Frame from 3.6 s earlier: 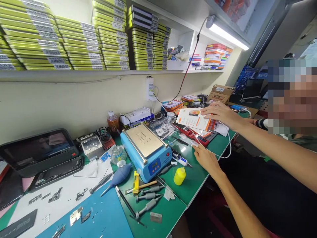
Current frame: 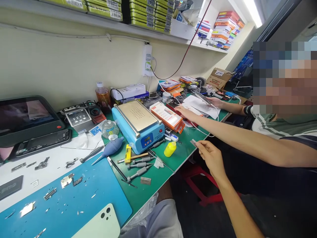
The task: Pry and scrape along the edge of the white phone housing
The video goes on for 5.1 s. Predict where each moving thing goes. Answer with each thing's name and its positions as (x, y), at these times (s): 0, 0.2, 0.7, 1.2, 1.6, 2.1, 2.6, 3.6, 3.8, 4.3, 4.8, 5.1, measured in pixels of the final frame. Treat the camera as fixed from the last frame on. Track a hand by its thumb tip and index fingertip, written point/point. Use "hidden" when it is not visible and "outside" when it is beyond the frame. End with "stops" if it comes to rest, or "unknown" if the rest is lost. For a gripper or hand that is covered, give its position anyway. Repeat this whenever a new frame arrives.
white phone housing: (97, 228) (97, 228) (97, 228) (97, 228) outside (89, 235) (91, 235) outside outside (86, 235) stops
metal razor blade: (194, 143) (198, 152) (186, 178) (107, 205) outside outside outside outside outside outside stops
right hand: (195, 142)/(195, 139) (200, 152)/(195, 151) (176, 184)/(174, 182) (112, 202)/(105, 200) outside outside outside outside outside outside outside outside

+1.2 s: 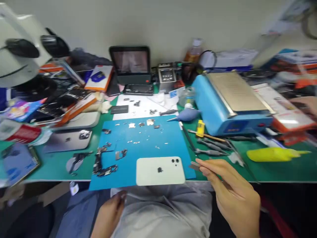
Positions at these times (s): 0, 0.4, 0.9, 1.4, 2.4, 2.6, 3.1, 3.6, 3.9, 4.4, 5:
white phone housing: (160, 171) (154, 170) (155, 170) (156, 171) (151, 171) (153, 172) (156, 169) (156, 169) (156, 169) (155, 169) (158, 168)
metal razor blade: (195, 166) (141, 155) (140, 155) (140, 157) (140, 158) (142, 159) (140, 156) stops
right hand: (199, 167)/(196, 162) (144, 153)/(142, 154) (143, 155)/(141, 155) (144, 155)/(144, 159) (142, 158)/(144, 160) (144, 160)/(146, 161) (140, 155)/(142, 157) (140, 156)/(142, 158) (140, 154)/(141, 157) stops

